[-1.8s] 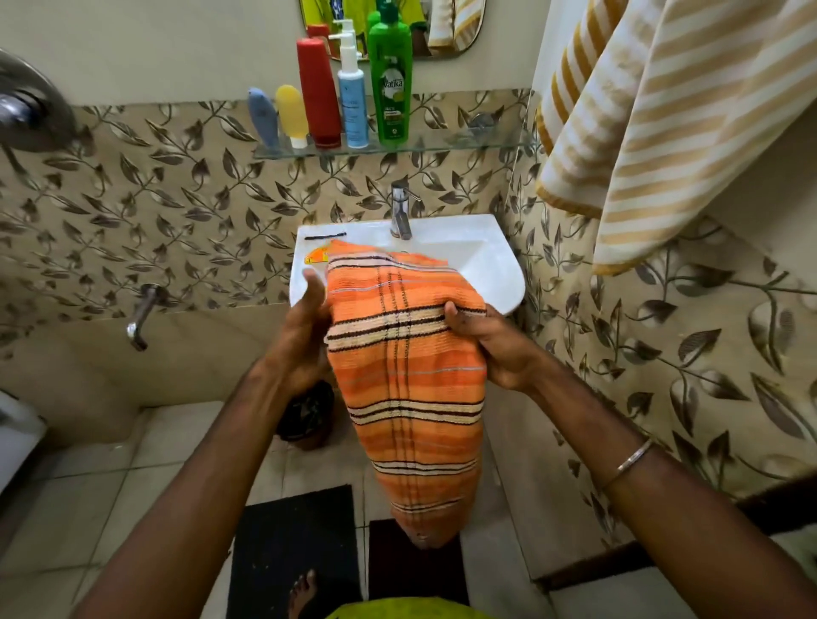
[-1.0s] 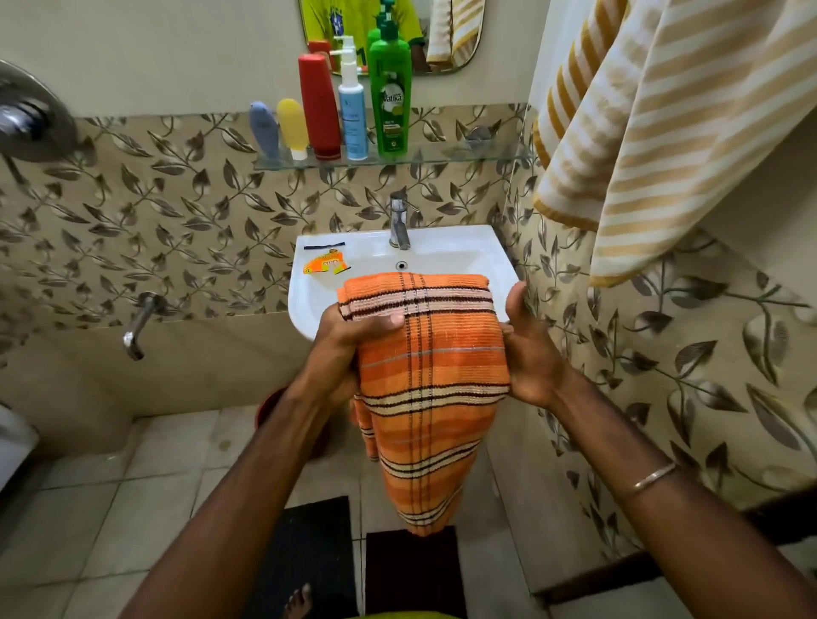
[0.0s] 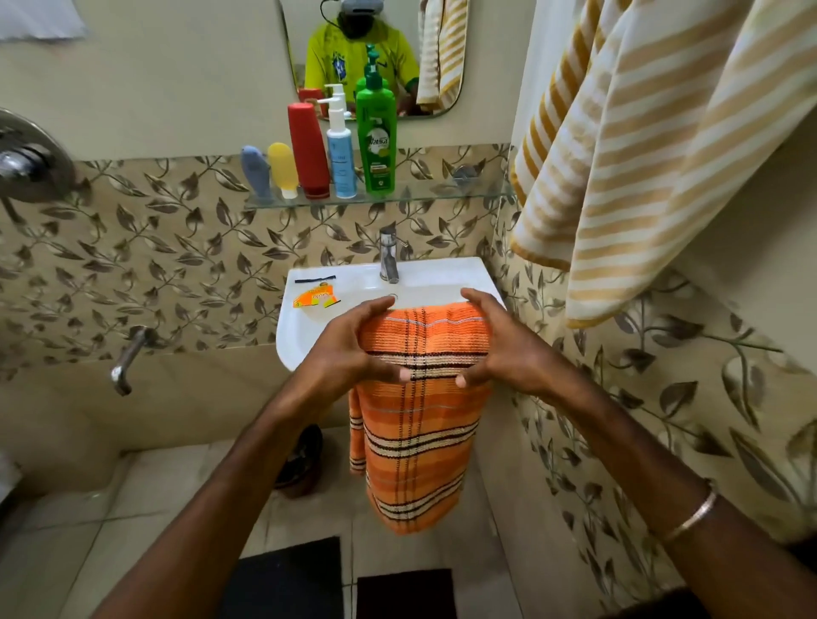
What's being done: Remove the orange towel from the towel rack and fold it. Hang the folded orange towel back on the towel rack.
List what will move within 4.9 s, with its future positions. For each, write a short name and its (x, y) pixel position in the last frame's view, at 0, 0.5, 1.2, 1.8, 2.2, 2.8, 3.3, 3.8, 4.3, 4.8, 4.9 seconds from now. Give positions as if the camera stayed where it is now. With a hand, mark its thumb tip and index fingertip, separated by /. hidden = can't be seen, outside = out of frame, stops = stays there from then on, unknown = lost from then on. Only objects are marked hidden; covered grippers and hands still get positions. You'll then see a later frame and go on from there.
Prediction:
orange plaid towel: (419, 408) (437, 367) (427, 199) (476, 8) outside outside outside outside outside outside outside
yellow and white striped towel: (651, 147) (651, 147) (651, 147) (651, 147) (651, 147) (651, 147) (651, 147) (651, 147) outside outside outside
left hand: (405, 378)/(394, 304) (408, 296)/(399, 284) (369, 97)/(366, 56) (438, 1)/outside outside outside outside outside outside outside outside
right hand: (456, 385)/(463, 289) (501, 296)/(474, 280) (477, 108)/(438, 82) outside outside outside outside outside outside outside outside

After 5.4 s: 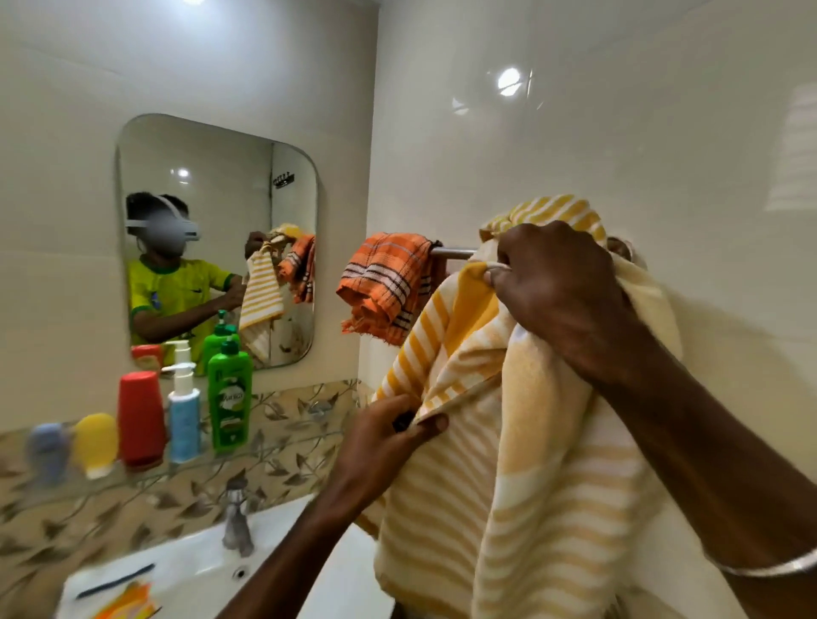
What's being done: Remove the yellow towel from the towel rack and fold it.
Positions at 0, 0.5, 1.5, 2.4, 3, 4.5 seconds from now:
yellow and white striped towel: (517, 434) (438, 586) outside outside outside outside
left hand: (447, 418)/(436, 423) (346, 467)/(297, 484) outside outside outside outside
right hand: (489, 262)/(503, 259) (461, 393)/(477, 394) outside outside outside outside

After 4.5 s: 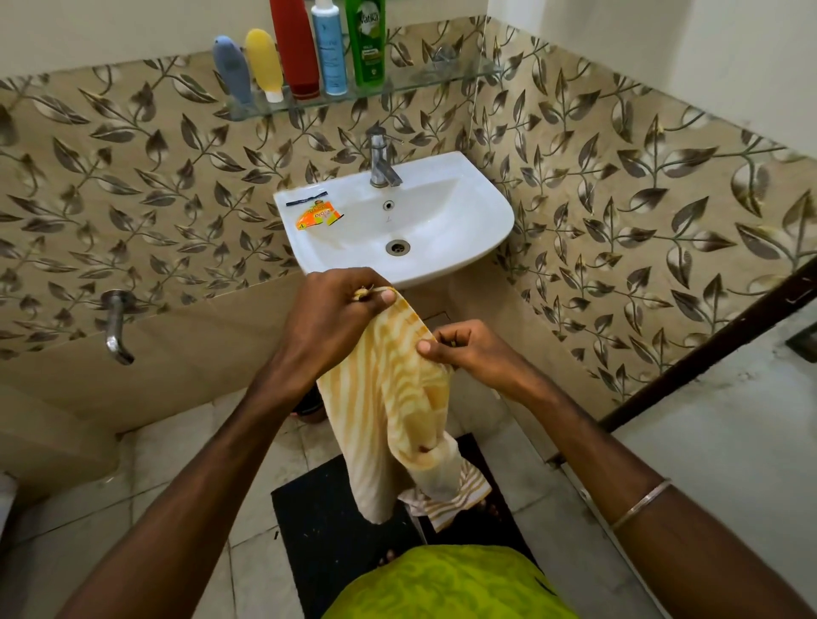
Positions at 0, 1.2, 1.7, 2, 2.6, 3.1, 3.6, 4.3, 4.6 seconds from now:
yellow and white striped towel: (396, 408) (398, 419) (409, 440) (399, 437) (408, 453) (398, 442) (403, 449) (396, 433) (396, 444)
left hand: (389, 291)/(393, 291) (366, 324)/(371, 308) (409, 356)/(412, 348) (387, 351)/(390, 341) (404, 364)/(416, 355) (374, 353)/(386, 349) (405, 367)/(410, 361) (379, 354)/(395, 318) (404, 360)/(415, 352)
right hand: (416, 342)/(425, 363) (426, 351)/(428, 363) (412, 364)/(417, 366) (429, 392)/(431, 399) (412, 371)/(413, 380) (422, 384)/(421, 391) (412, 372)/(410, 377) (408, 371)/(411, 382) (404, 366)/(408, 376)

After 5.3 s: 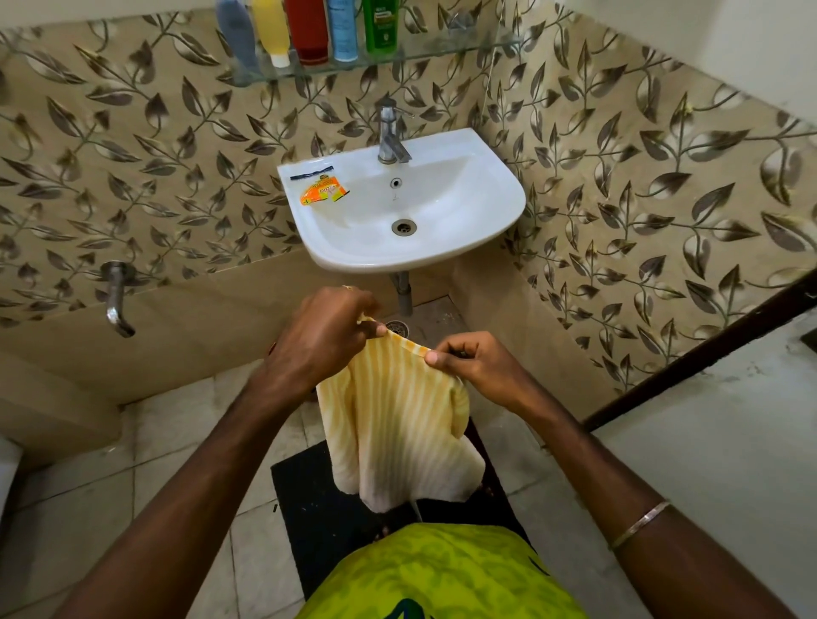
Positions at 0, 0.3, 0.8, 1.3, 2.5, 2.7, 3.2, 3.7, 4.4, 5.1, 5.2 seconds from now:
yellow and white striped towel: (398, 424) (404, 428) (400, 422) (405, 434) (414, 428) (407, 423) (411, 436) (416, 424) (414, 425) (406, 433) (404, 430)
left hand: (382, 325)/(383, 307) (419, 352)/(427, 345) (385, 335)/(390, 332) (420, 349)/(426, 341) (408, 338)/(420, 337) (388, 333)/(400, 331) (418, 351)/(434, 344) (380, 326)/(396, 317) (393, 334)/(411, 330) (414, 352)/(421, 348) (405, 346)/(412, 343)
right hand: (428, 357)/(427, 369) (425, 352)/(425, 363) (433, 364)/(435, 375) (422, 354)/(425, 362) (434, 363)/(434, 369) (441, 363)/(439, 370) (428, 357)/(427, 360) (435, 362)/(436, 370) (434, 364)/(433, 365) (423, 368)/(422, 366) (424, 374)/(425, 373)

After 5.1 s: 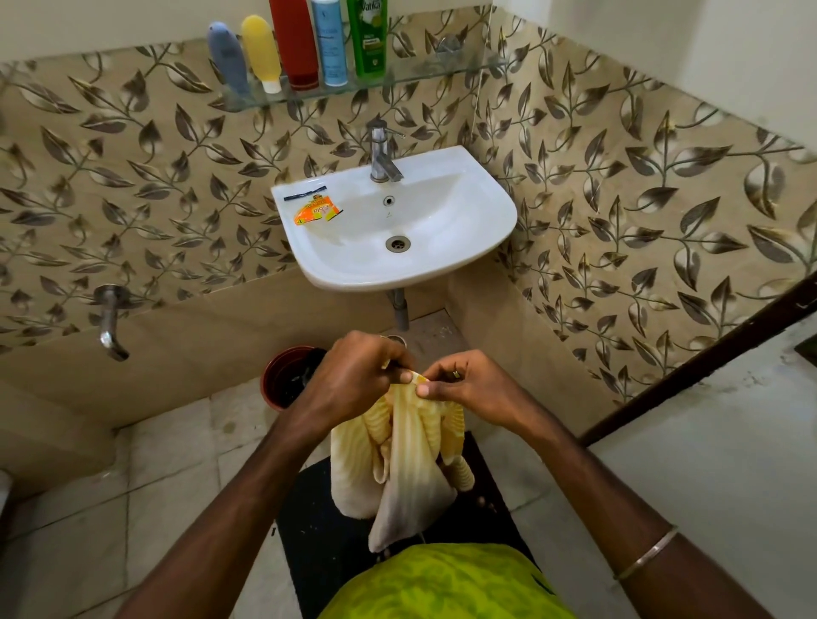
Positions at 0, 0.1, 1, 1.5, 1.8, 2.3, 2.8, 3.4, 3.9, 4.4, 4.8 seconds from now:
yellow and white striped towel: (402, 457) (400, 454) (391, 472) (392, 470) (406, 470) (410, 467) (414, 476) (405, 470) (417, 478) (419, 468) (425, 481)
left hand: (408, 373)/(416, 369) (400, 368)/(406, 364) (414, 403)/(416, 390) (386, 385)/(389, 382) (413, 411)/(424, 376) (396, 386)/(402, 384) (414, 412)/(428, 378) (398, 397)/(404, 389) (433, 424)/(450, 385) (405, 399)/(411, 391) (435, 422)/(451, 400)
right hand: (419, 390)/(417, 387) (420, 395)/(421, 394) (411, 402)/(410, 414) (416, 407)/(417, 417) (418, 407)/(420, 416) (435, 413)/(439, 423) (427, 410)/(428, 419) (443, 417)/(448, 417) (429, 411)/(430, 413) (449, 417)/(450, 422) (442, 422)/(443, 423)

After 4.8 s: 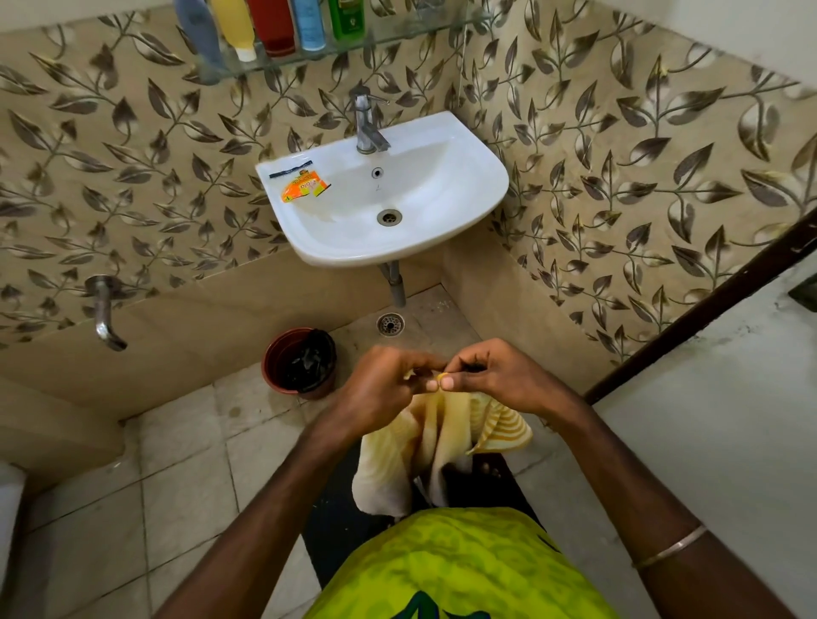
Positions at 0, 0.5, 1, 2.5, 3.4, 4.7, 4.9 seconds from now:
yellow and white striped towel: (428, 440) (420, 437) (418, 450) (432, 435) (434, 433) (451, 424) (454, 418)
left hand: (434, 384)/(449, 362) (402, 369)/(416, 361) (433, 388)/(445, 380) (428, 376)/(437, 365) (433, 374)/(436, 374) (444, 355)/(448, 345) (444, 342)/(450, 332)
right hand: (441, 383)/(442, 384) (456, 386)/(456, 388) (448, 392)/(451, 396) (471, 382)/(471, 382) (509, 386)/(505, 383) (473, 374)/(473, 369) (456, 358)/(457, 351)

